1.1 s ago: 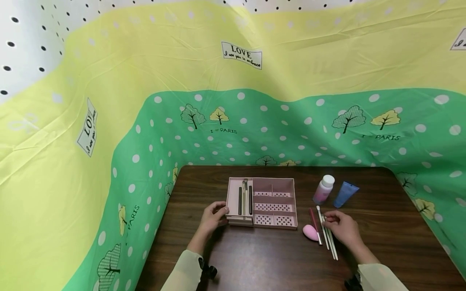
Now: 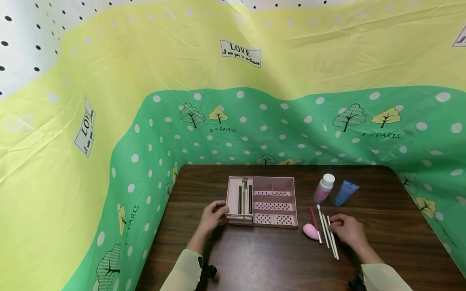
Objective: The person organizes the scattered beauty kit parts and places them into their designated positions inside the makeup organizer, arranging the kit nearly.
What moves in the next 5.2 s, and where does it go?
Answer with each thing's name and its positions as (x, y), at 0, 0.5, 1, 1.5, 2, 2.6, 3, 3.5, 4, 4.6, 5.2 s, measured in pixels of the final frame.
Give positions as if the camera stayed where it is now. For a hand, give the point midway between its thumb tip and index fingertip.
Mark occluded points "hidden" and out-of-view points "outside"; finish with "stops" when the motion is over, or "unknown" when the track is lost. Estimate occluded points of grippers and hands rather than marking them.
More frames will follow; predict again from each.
slim cream makeup brush: (333, 238) (333, 237) (334, 236) (333, 232) (328, 227) (320, 223) (312, 217) (304, 211) (294, 206) (278, 202) (263, 196)
right hand: (340, 225) (338, 224) (339, 223) (338, 220) (335, 215) (326, 209) (319, 204) (311, 199) (302, 193) (285, 188) (272, 183)

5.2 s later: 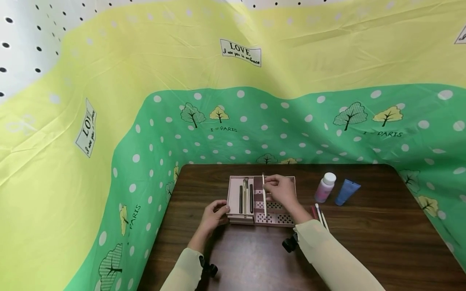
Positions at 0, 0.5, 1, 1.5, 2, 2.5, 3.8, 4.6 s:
slim cream makeup brush: (264, 196) (256, 193) (247, 193) (241, 192) (238, 194) (238, 195) (233, 197) (233, 197)
right hand: (272, 183) (265, 180) (256, 180) (249, 181) (246, 183) (246, 185) (248, 186) (254, 188)

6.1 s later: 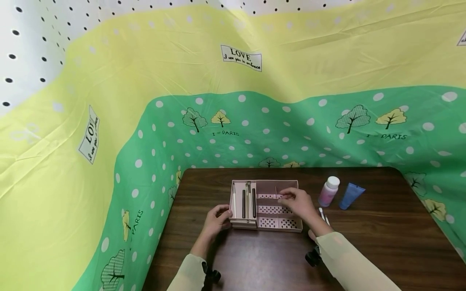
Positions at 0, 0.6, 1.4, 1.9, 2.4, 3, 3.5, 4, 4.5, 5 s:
slim cream makeup brush: (332, 236) (332, 236) (332, 236) (332, 236) (334, 240) (335, 240) (333, 240) (333, 235) (328, 229) (316, 223)
right hand: (288, 198) (302, 203) (323, 215) (334, 221) (340, 228) (340, 228) (340, 228) (339, 223) (336, 217) (325, 212)

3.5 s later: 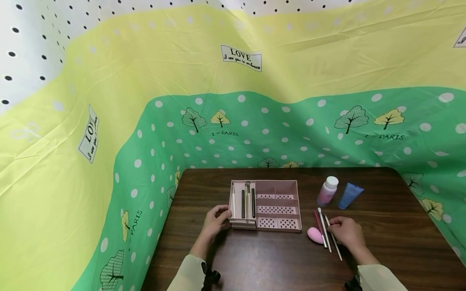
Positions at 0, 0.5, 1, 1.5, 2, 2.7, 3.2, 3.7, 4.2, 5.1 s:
slim cream makeup brush: (333, 238) (332, 233) (329, 228) (318, 223) (308, 215) (294, 207) (283, 205) (275, 200) (266, 198) (254, 195)
right hand: (339, 228) (338, 222) (335, 217) (324, 212) (313, 204) (300, 195) (290, 192) (282, 188) (273, 186) (262, 184)

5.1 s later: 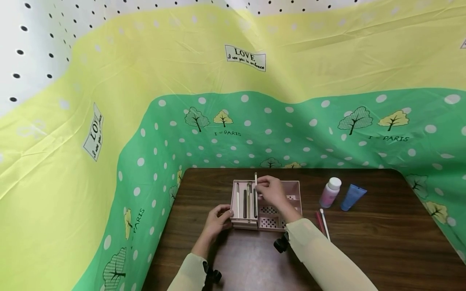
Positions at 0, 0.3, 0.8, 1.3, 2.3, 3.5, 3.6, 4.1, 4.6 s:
slim cream makeup brush: (256, 195) (252, 195) (246, 196) (243, 198) stops
right hand: (264, 184) (261, 185) (255, 187) (252, 189) (253, 188) (273, 192) (274, 192) (285, 196) (300, 198)

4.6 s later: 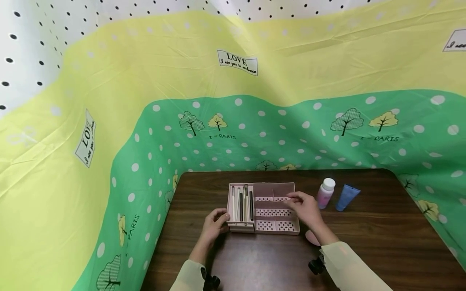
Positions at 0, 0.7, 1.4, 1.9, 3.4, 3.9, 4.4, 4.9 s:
red and white makeup brush: (316, 229) (316, 229) (316, 229) (316, 229) (316, 226) (319, 222) (315, 216) (304, 210)
right hand: (295, 199) (308, 207) (322, 218) (326, 225) (325, 223) (325, 219) (321, 214) (312, 209)

